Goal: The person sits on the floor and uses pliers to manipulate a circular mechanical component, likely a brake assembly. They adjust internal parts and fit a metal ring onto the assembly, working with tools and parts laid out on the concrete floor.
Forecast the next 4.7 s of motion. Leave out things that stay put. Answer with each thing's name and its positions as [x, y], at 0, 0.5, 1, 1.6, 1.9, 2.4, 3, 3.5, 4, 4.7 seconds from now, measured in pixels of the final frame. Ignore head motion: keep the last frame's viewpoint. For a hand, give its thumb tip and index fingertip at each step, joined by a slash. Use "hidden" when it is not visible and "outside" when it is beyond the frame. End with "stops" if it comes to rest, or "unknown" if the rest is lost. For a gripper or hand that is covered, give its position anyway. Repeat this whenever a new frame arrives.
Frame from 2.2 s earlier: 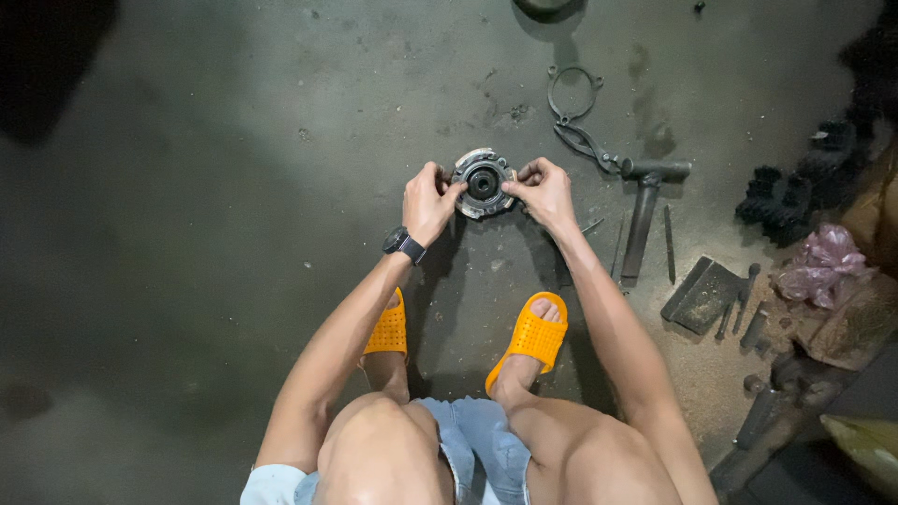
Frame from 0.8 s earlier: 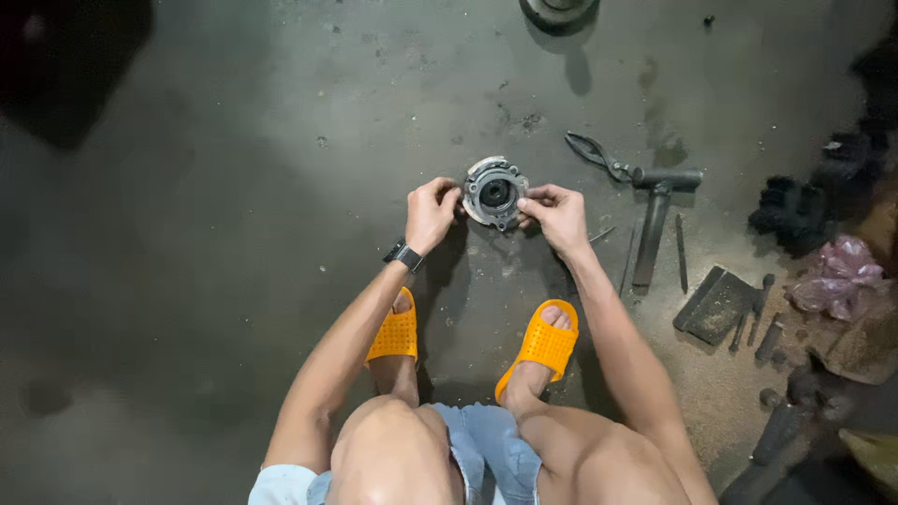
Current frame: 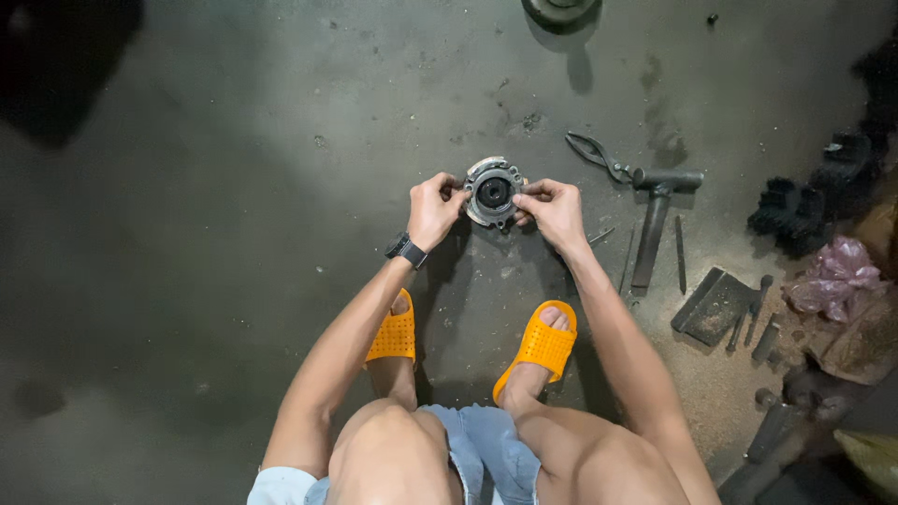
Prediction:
metal pliers: [599, 157] [599, 157] [599, 157] [609, 150] [611, 144] [655, 189] [511, 217] [509, 214] [521, 225] [561, 197]
small metal circlip: hidden hidden hidden hidden hidden [472, 128] [485, 180] [485, 183] [472, 167] [456, 147]
left hand: [467, 193]/[461, 185] [466, 193]/[461, 186] [466, 192]/[461, 186] [507, 119]/[510, 115] [521, 123]/[521, 115] [474, 129]/[472, 125] [483, 186]/[483, 181] [486, 188]/[486, 186] [467, 154]/[464, 164] [497, 224]/[468, 217]
right hand: [515, 198]/[521, 193] [516, 192]/[533, 188] [517, 194]/[530, 190] [616, 180]/[629, 162] [614, 181]/[622, 158] [647, 155]/[658, 165] [495, 214]/[502, 240] [499, 208]/[497, 238] [510, 216]/[500, 244] [545, 204]/[535, 218]

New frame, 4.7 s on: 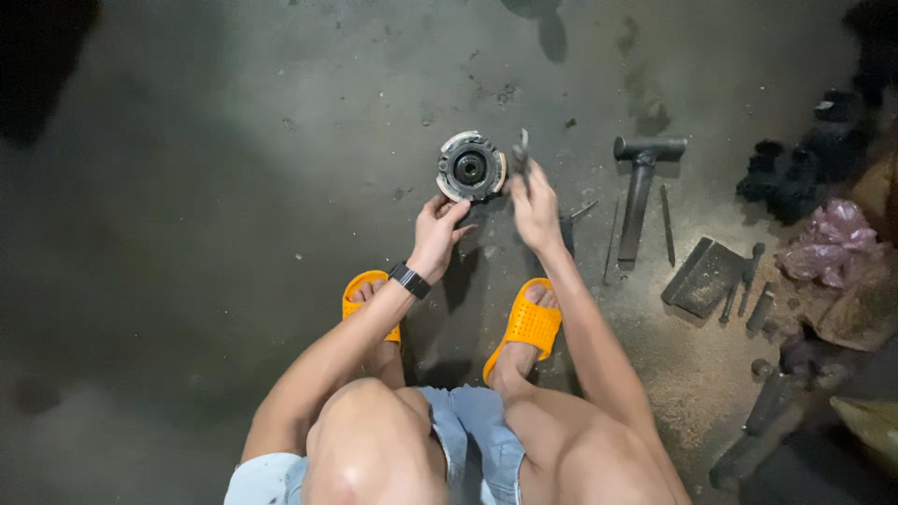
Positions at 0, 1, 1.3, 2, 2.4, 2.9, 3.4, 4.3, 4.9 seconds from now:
metal pliers: [522, 161] [496, 232] [496, 231] [490, 230] stops
small metal circlip: [427, 122] [427, 122] [427, 122] [427, 122] [425, 142] [423, 166] [453, 184] [479, 193] [479, 196]
left hand: [472, 199]/[446, 195] [486, 184]/[474, 192] [484, 185]/[474, 191] [415, 158]/[414, 158] [416, 120]/[420, 117] [419, 172]/[408, 168] [454, 187]/[453, 180] [478, 196]/[472, 194] [474, 200]/[475, 197]
right hand: [519, 175]/[511, 192] [490, 238]/[489, 252] [487, 235]/[492, 245] stops

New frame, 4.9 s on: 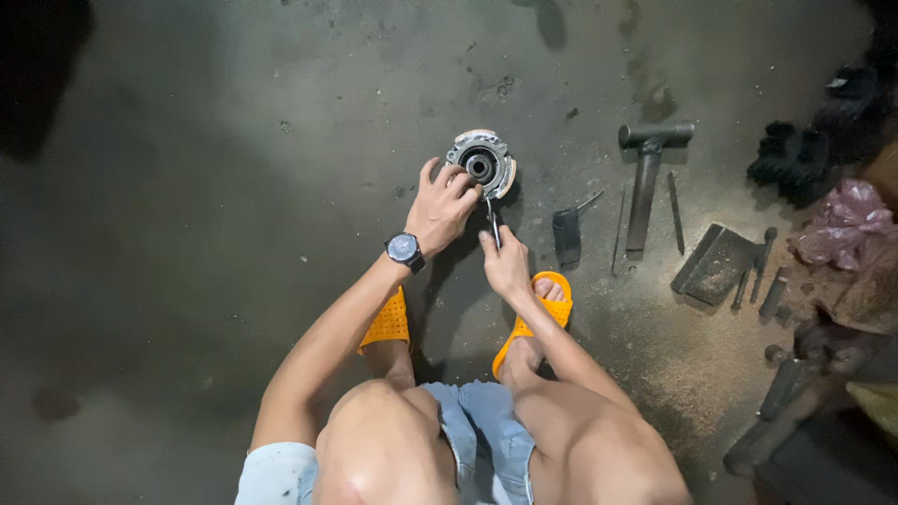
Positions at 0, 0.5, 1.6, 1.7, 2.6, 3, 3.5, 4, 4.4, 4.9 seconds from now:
metal pliers: [494, 227] [537, 238] [529, 195] [517, 190] [480, 175] [503, 189] [549, 213] [544, 223] [507, 233] [494, 222]
small metal circlip: hidden hidden [467, 115] [459, 129] [465, 149] [445, 135] [421, 119] stops
left hand: [478, 195]/[479, 192] [474, 183]/[478, 174] [465, 117]/[465, 112] [451, 130]/[457, 123] [464, 158]/[461, 156] [428, 119]/[426, 125] [496, 201]/[488, 129] [469, 193]/[439, 183] [473, 182]/[453, 186] [473, 179]/[457, 185]
right hand: [487, 231]/[494, 244] [529, 243]/[515, 242] [520, 197]/[511, 226] [502, 187]/[506, 223] [484, 183]/[488, 212] [494, 185]/[491, 214] [542, 222]/[522, 234] [524, 232]/[519, 238] [505, 244]/[495, 252] [493, 231]/[490, 243]

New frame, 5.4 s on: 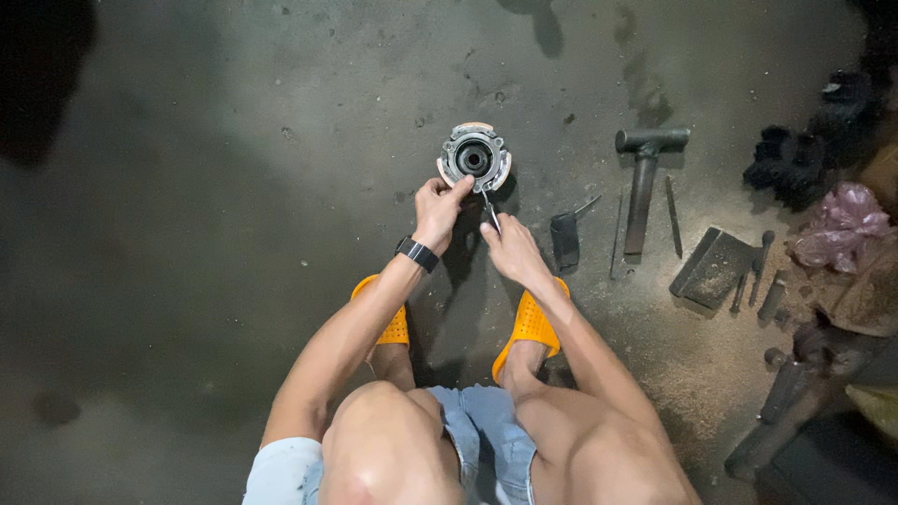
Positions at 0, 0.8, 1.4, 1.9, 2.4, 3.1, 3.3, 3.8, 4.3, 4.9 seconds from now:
small metal circlip: [420, 122] [432, 151] [443, 174] [474, 174] [475, 182] [474, 184] [476, 186] hidden hidden [458, 207]
left hand: [471, 179]/[458, 187] [416, 119]/[423, 113] [444, 176]/[431, 163] [473, 176]/[472, 174] [472, 185]/[467, 182] [472, 198]/[473, 182] [470, 192]/[473, 184] [449, 175]/[461, 164] [473, 179]/[467, 179] [458, 210]/[453, 203]

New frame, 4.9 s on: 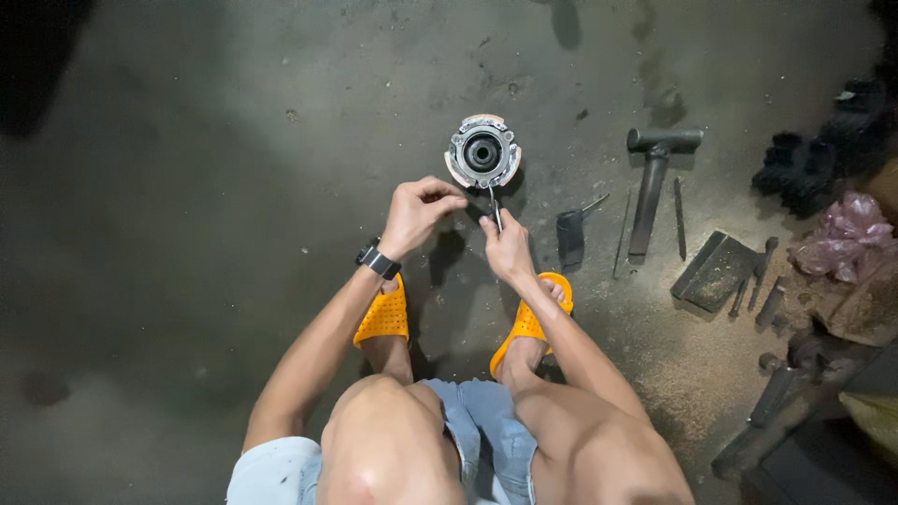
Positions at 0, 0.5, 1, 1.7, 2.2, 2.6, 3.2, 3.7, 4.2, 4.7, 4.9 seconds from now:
metal pliers: [495, 212] [496, 211] [495, 210] [496, 212] [491, 213] [505, 254] [532, 210] [492, 173] [485, 182] [487, 198] [513, 217]
small metal circlip: [467, 199] [467, 189] [487, 170] [485, 178] hidden hidden hidden hidden hidden hidden hidden
small metal circlip: [512, 88] [512, 88] [512, 88] [512, 88] [512, 88] [510, 88] [506, 87] [474, 146] [473, 164] hidden hidden
left hand: [467, 202]/[462, 195] [463, 190]/[464, 191] [485, 171]/[479, 173] [476, 192]/[478, 177] [468, 176]/[470, 177] [502, 98]/[508, 84] [508, 91]/[504, 81] [472, 150]/[471, 147] [470, 168]/[469, 167] [446, 164]/[446, 157] [417, 140]/[418, 135]
right hand: [484, 215]/[490, 229] [489, 215]/[490, 227] [493, 218]/[491, 228] [489, 218]/[490, 230] [488, 224]/[496, 236] [505, 262]/[508, 259] [528, 217]/[527, 215] [490, 181]/[501, 211] [487, 191]/[491, 224] [486, 206]/[478, 234] [506, 224]/[497, 250]

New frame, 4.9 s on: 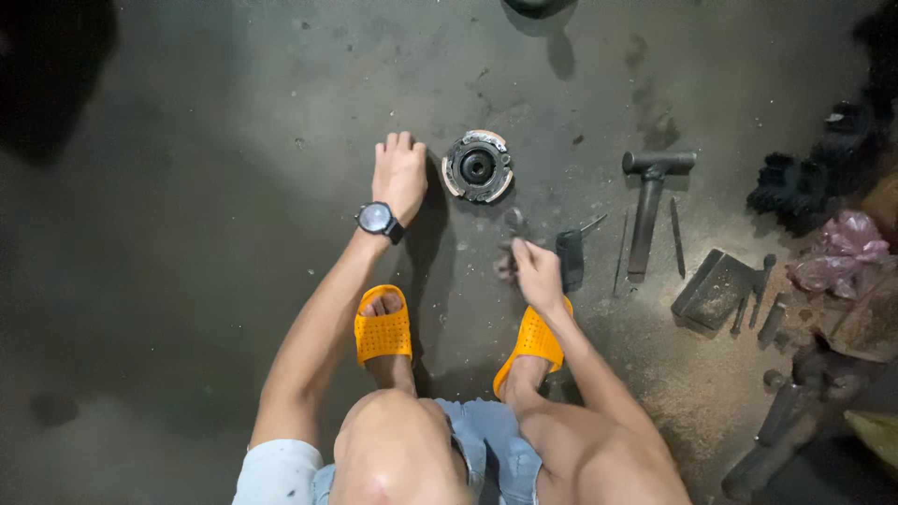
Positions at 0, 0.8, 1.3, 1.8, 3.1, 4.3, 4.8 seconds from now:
metal pliers: [514, 236] [523, 263] [531, 256] [516, 226] [503, 217] stops
left hand: [420, 162]/[421, 157] [486, 201]/[449, 182] [494, 183]/[482, 184] [485, 181]/[473, 181] [422, 182]/[420, 174] [487, 182]/[485, 177] [485, 187]/[479, 182]
right hand: [507, 242]/[499, 267] [518, 269]/[505, 290] [528, 267]/[520, 281] [511, 237]/[510, 243] [499, 228]/[499, 239] stops

